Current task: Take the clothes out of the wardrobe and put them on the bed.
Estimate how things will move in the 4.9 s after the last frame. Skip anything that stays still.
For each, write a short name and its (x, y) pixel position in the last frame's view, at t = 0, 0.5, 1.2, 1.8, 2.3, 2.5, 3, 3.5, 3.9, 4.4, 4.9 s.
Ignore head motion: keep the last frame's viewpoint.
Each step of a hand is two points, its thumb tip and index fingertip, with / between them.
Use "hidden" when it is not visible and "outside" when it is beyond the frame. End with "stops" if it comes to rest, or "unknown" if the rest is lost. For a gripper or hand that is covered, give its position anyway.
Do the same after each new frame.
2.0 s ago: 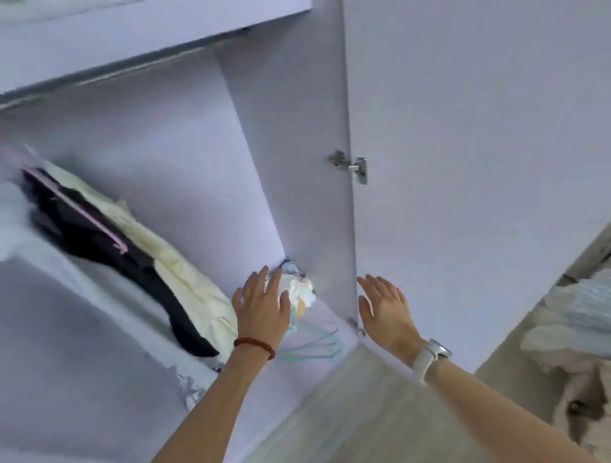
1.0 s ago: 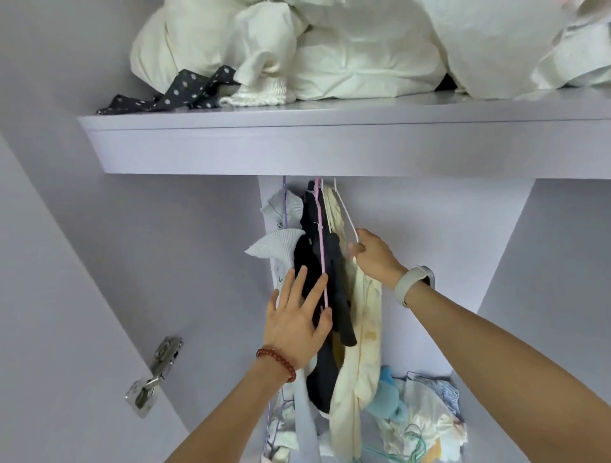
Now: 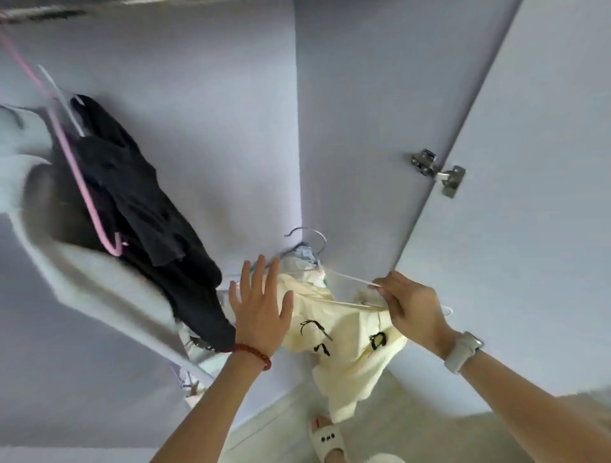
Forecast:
cream dress with black bows on a hanger: (344, 344) (512, 460) outside outside outside outside outside stops
left hand: (289, 290)/(278, 264) (536, 416)/(531, 437) outside outside outside outside outside outside (405, 440)/(388, 406) (155, 312)/(140, 285) (143, 212)/(120, 195)
right hand: (381, 285)/(369, 286) outside outside outside outside outside outside outside (502, 439)/(471, 402) (271, 288)/(259, 282) (143, 175)/(139, 167)

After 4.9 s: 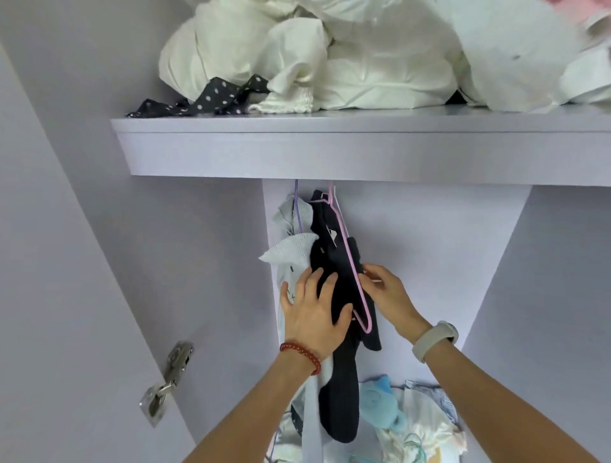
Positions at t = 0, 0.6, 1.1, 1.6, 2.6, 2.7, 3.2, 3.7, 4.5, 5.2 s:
black polo shirt on a white hanger: (358, 291) (390, 288) (401, 297) outside hidden hidden hidden hidden hidden hidden
left hand: (347, 305)/(335, 282) (365, 309)/(366, 281) (359, 302)/(354, 290) (484, 386)/(484, 372) unknown
right hand: (358, 275)/(355, 266) (385, 251)/(379, 258) (446, 288)/(439, 293) outside unknown

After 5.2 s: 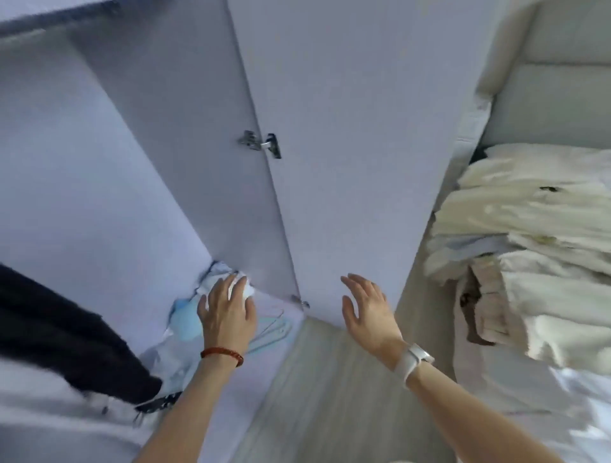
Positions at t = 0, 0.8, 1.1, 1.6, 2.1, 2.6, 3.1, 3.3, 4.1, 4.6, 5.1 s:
black trousers on a pink hanger: (76, 344) (76, 344) (70, 348) (73, 304) (73, 293) (22, 300) (229, 355) (280, 358) (533, 332) outside outside
left hand: (249, 302)/(248, 291) outside outside outside outside outside (83, 324)/(40, 299) (209, 309)/(190, 284) outside/(601, 231) outside outside
right hand: (343, 297)/(340, 284) outside outside outside outside outside (174, 287)/(188, 292) (280, 279)/(288, 286) outside outside outside

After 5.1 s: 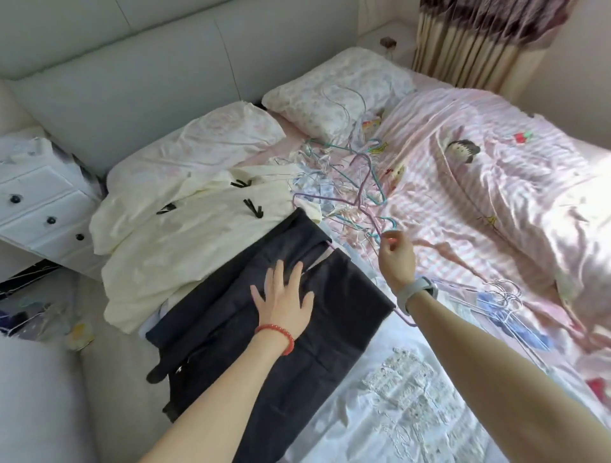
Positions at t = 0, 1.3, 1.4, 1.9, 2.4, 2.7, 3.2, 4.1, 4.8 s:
right hand: (386, 239)/(380, 237) outside unknown

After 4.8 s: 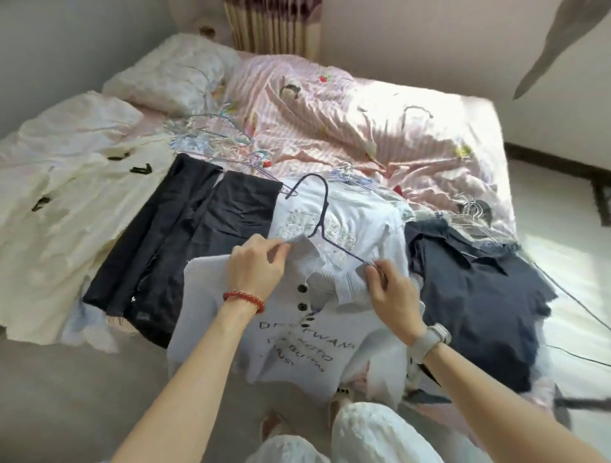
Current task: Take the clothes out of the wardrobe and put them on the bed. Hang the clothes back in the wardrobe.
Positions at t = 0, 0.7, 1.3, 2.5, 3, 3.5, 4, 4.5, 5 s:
black polo shirt on a white hanger: (477, 305) (477, 305) (477, 305) (490, 291) (349, 312) outside outside hidden hidden
grey lettered sweater on a purple hanger: (301, 329) (343, 254) (330, 255) stops
left hand: (284, 241)/(284, 240) (350, 232)/(339, 218) (410, 228)/(405, 216) (451, 225)/(444, 230) (252, 279)/(252, 279) outside unknown
right hand: (367, 265)/(366, 272) (382, 184)/(381, 185) (454, 217)/(450, 212) (517, 223)/(513, 226) (351, 258)/(342, 252) outside outside unknown

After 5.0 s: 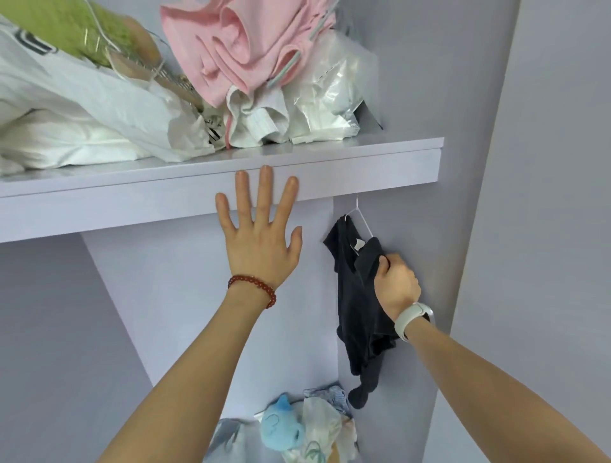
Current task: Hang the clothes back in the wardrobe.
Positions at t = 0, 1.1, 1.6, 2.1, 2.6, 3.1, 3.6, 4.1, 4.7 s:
grey dog-print T-shirt on a white hanger: hidden hidden hidden hidden hidden hidden hidden outside (325, 320)

